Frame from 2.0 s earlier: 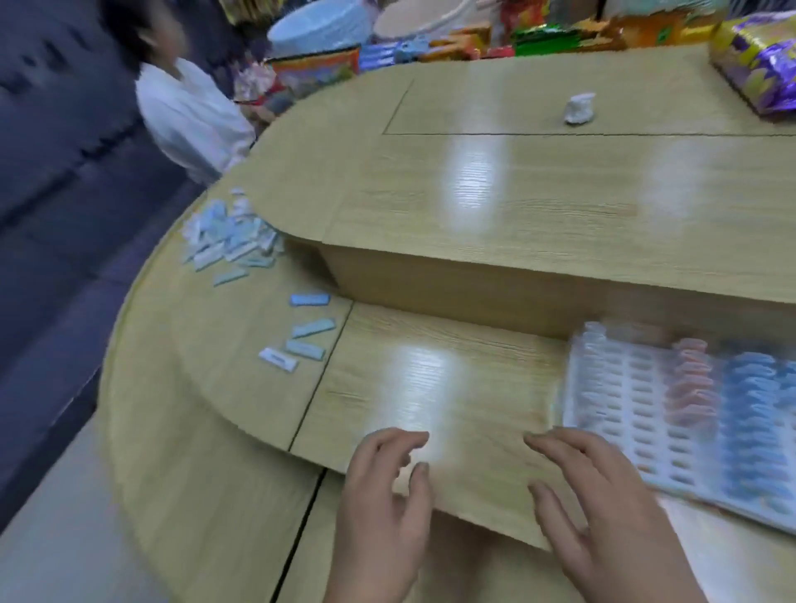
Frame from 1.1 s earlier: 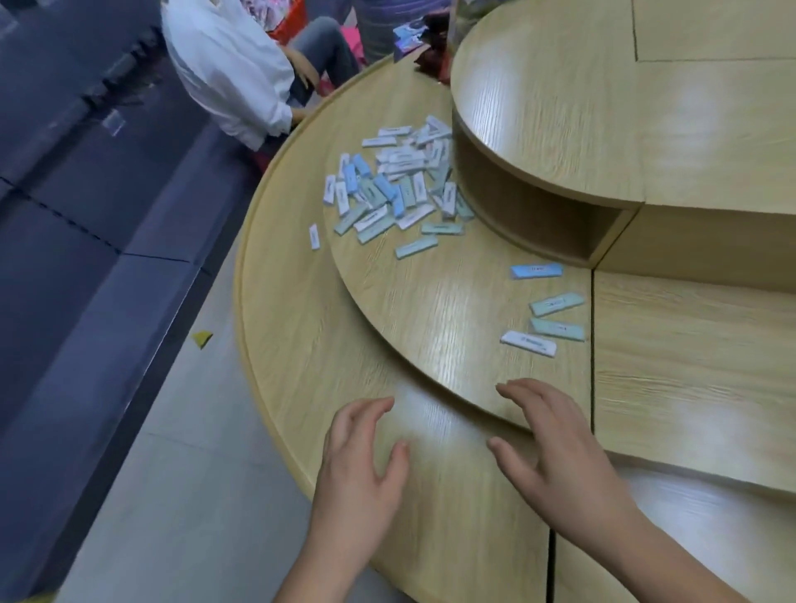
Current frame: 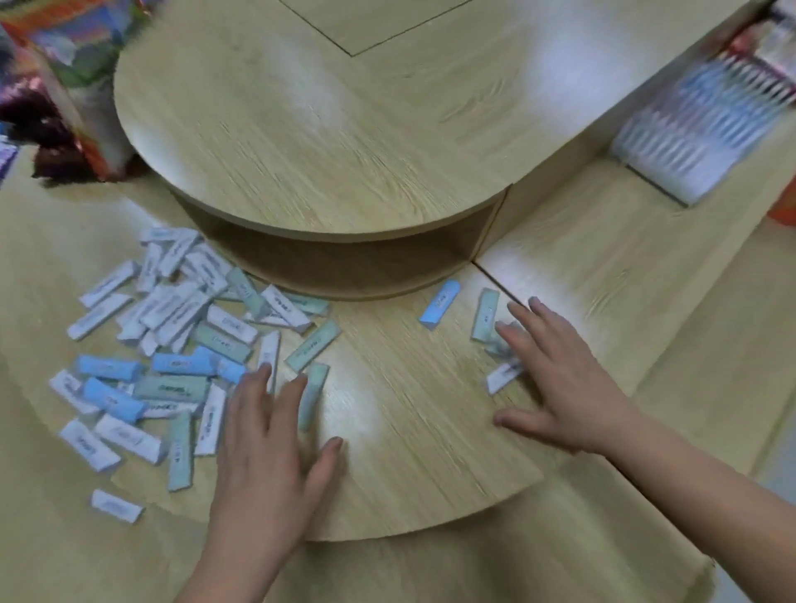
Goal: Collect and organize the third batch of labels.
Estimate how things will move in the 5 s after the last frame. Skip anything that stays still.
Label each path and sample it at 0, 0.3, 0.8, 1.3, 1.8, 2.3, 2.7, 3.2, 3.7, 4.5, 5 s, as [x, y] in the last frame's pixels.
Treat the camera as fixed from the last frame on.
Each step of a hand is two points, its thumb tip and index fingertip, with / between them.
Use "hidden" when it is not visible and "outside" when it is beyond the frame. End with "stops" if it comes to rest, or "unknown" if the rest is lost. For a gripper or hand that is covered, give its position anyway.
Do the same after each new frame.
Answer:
bunch of white, green and blue labels: [168, 395] [168, 395] [168, 395] [158, 390] [144, 388] [156, 364] [175, 315] [201, 291] [189, 287] [148, 302] [129, 334]
bunch of green, white and blue labels: [485, 329] [460, 325] [439, 329] [364, 356] [384, 378] stops
left hand: [336, 440]/[300, 385] [352, 392]/[309, 332] [184, 400]/[166, 347] [132, 456]/[153, 348] [124, 435]/[156, 343] [144, 379]/[163, 312] [137, 317]/[138, 266] [212, 278]/[237, 265] [205, 264]/[226, 275] [182, 302]/[183, 298] [154, 350]/[175, 326]
right hand: [492, 416]/[496, 325] [464, 371]/[437, 296] [406, 339]/[429, 318] [305, 363]/[344, 327] [116, 434]/[170, 349] [165, 389]/[190, 347] [178, 334]/[205, 302] [182, 295]/[188, 254] [225, 285]/[236, 237] [231, 458]/[232, 391] [213, 373]/[246, 362]

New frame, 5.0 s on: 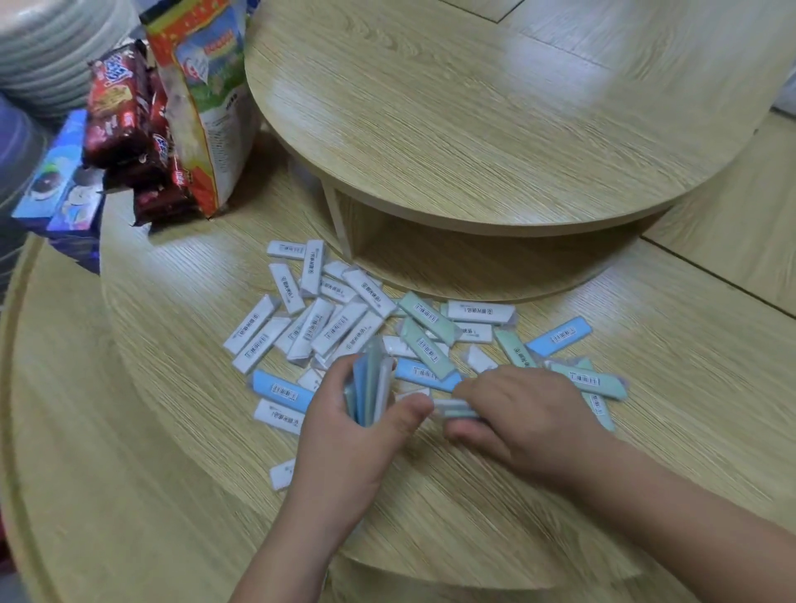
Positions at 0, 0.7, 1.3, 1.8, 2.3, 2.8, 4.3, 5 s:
bunch of white, green and blue labels: [369, 385] [429, 344] [477, 318] [429, 333] [444, 351] [436, 382] [402, 398] [375, 398]
bunch of green, white and blue labels: [582, 379] [582, 379] [582, 379] [582, 379] [571, 382] [547, 369] [569, 320] [491, 355]
left hand: [429, 400]/[396, 365] [467, 329]/[467, 332] [506, 315]/[495, 318] [452, 319]/[447, 339] [487, 345]/[464, 353] [470, 379]/[457, 390] [439, 388]/[426, 398] [415, 381]/[398, 389]
right hand: [448, 413]/[457, 393] [475, 333]/[425, 324] [518, 337]/[507, 269] [515, 379]/[492, 342] [553, 387]/[611, 332] [557, 394]/[594, 384] [566, 338]/[566, 318] [471, 377]/[500, 347]

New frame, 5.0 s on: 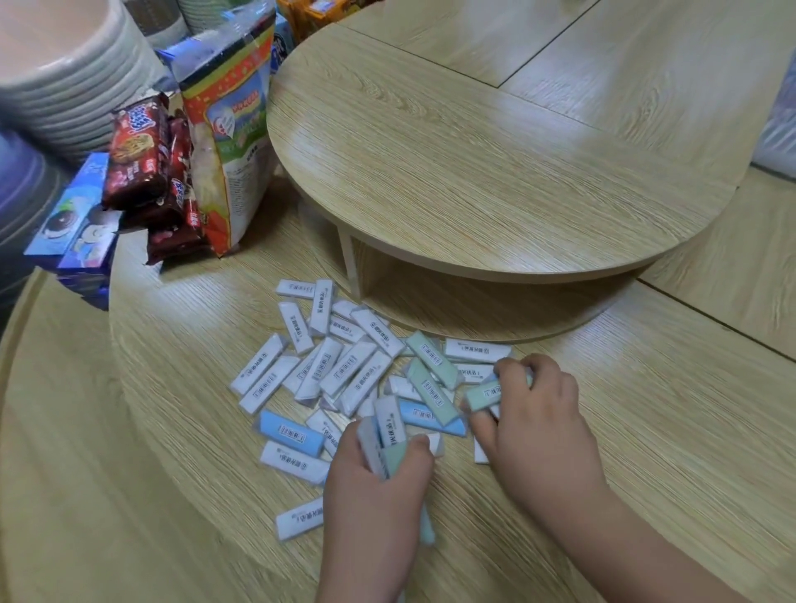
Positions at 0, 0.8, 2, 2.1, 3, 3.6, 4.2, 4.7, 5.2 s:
bunch of white, green and blue labels: [387, 441] [391, 431] [304, 445] [296, 444] [322, 438] [343, 416] [430, 457] [483, 423] [482, 412]
bunch of green, white and blue labels: [495, 393] [513, 377] [398, 370] [398, 374] [380, 377] [443, 376] [582, 408] [610, 411] [623, 417]
left hand: [427, 423]/[410, 431] [428, 421]/[419, 425] [349, 429]/[334, 447] [343, 427]/[326, 438] [358, 425]/[344, 431] [387, 403]/[377, 416] [432, 462]/[421, 429] [482, 442]/[469, 405] [493, 423]/[469, 398]
right hand: [478, 417]/[506, 386] [505, 396]/[508, 353] [394, 396]/[410, 346] [388, 401]/[408, 351] [401, 388]/[392, 364] [406, 399]/[407, 351] [535, 421]/[543, 376] [563, 420]/[573, 375] [574, 423]/[587, 380]

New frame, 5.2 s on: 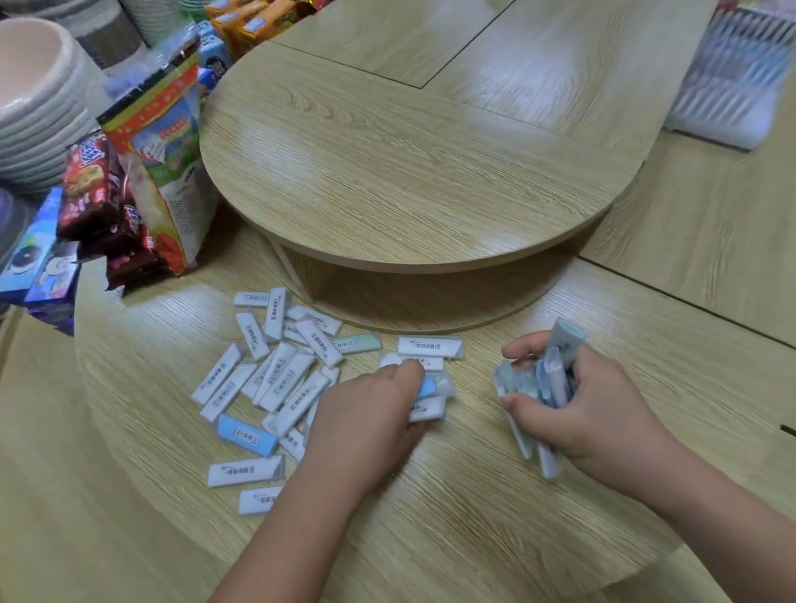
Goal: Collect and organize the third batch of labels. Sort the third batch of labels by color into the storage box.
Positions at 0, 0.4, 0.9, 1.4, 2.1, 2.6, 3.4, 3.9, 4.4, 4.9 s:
bunch of white, green and blue labels: [425, 398] [373, 364] [388, 389] [430, 368] outside outside [675, 163] [647, 177] [688, 177] [661, 182]
bunch of green, white and blue labels: [541, 388] [507, 393] [469, 383] [514, 376] outside outside [718, 134] [670, 144] [696, 141] [690, 149]
left hand: [437, 407]/[413, 386] [402, 380]/[377, 364] [423, 385]/[405, 377] [471, 367]/[467, 369] outside outside [698, 134]/[688, 148] [659, 160]/[627, 161] [683, 182]/[666, 159] [681, 199]/[654, 204]
right hand: [501, 399]/[507, 357] [473, 403]/[480, 365] [439, 383]/[448, 349] [474, 369]/[486, 338] outside outside [702, 139]/[681, 125] [667, 151]/[644, 135] [691, 141]/[657, 128] [696, 147]/[662, 150]

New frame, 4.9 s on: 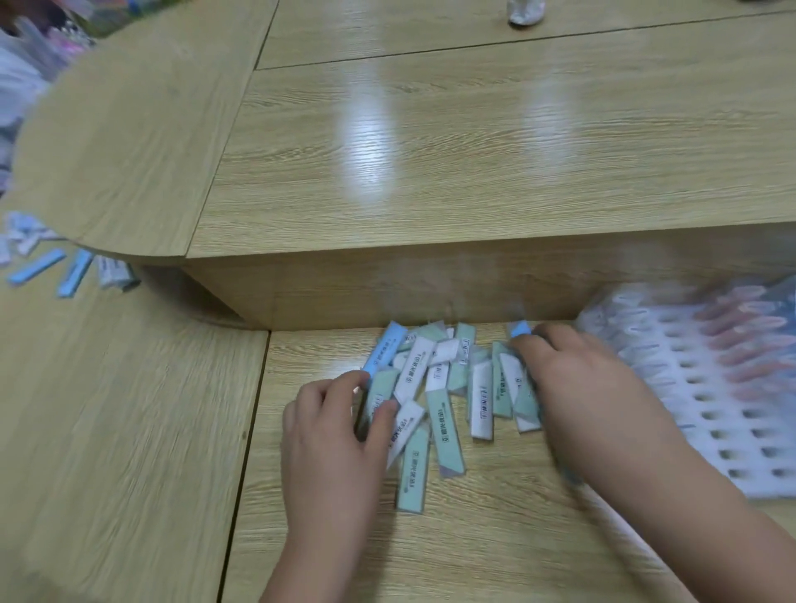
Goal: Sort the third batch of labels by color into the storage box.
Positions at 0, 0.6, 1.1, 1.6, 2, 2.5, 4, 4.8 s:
green label: [379, 395] [456, 338] outside outside outside outside hidden hidden
green label: hidden [573, 330] outside outside outside outside hidden hidden
white label: hidden [486, 399] [486, 399] [486, 399] [486, 399] [486, 399] [486, 399] [482, 372]
left hand: [391, 402]/[369, 374] [467, 349]/[472, 359] outside outside outside outside [517, 364]/[521, 342] [492, 379]/[485, 331]
right hand: [561, 403]/[518, 360] [610, 344]/[615, 343] outside outside outside outside [627, 365]/[586, 325] [505, 388]/[496, 342]

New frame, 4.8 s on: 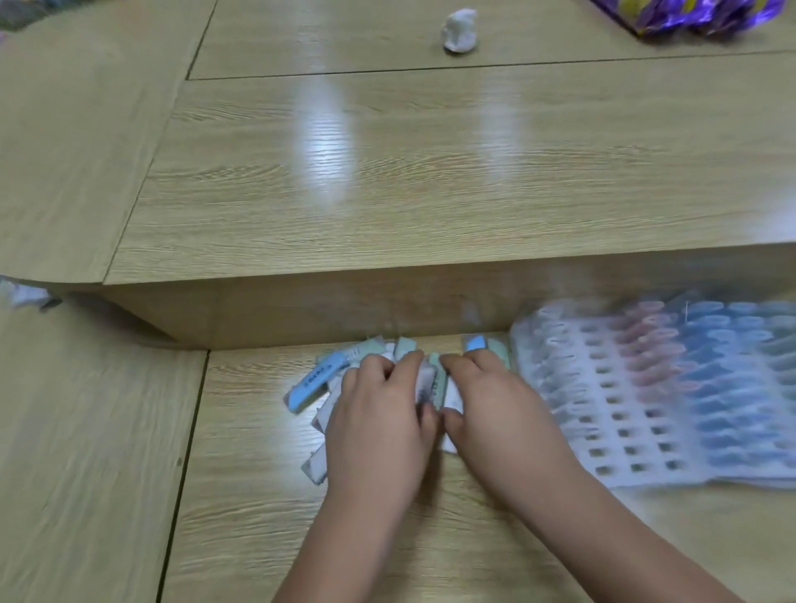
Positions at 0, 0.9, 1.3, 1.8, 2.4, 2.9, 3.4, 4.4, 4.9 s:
white label: [420, 385] [458, 409] [607, 458] [613, 470] [606, 473] hidden hidden hidden hidden
white label: [451, 410] [555, 380] [648, 418] [602, 439] [580, 444] hidden hidden hidden hidden
green label: hidden hidden [372, 432] [372, 432] [372, 432] [372, 432] [370, 421] [608, 337] outside
green label: hidden hidden [422, 403] [422, 403] [422, 403] [422, 403] [419, 402] [795, 342] outside
left hand: [430, 392]/[424, 346] [458, 392]/[448, 360] [589, 467]/[595, 438] [595, 485]/[615, 471] [594, 479]/[604, 469] [482, 482]/[470, 444] [395, 402]/[339, 370] [622, 342]/[651, 318] outside
right hand: [442, 400]/[435, 356] [558, 367]/[566, 358] [677, 413]/[711, 402] [623, 452]/[613, 441] [619, 455]/[592, 436] [573, 461]/[533, 427] [396, 400]/[425, 357] outside outside

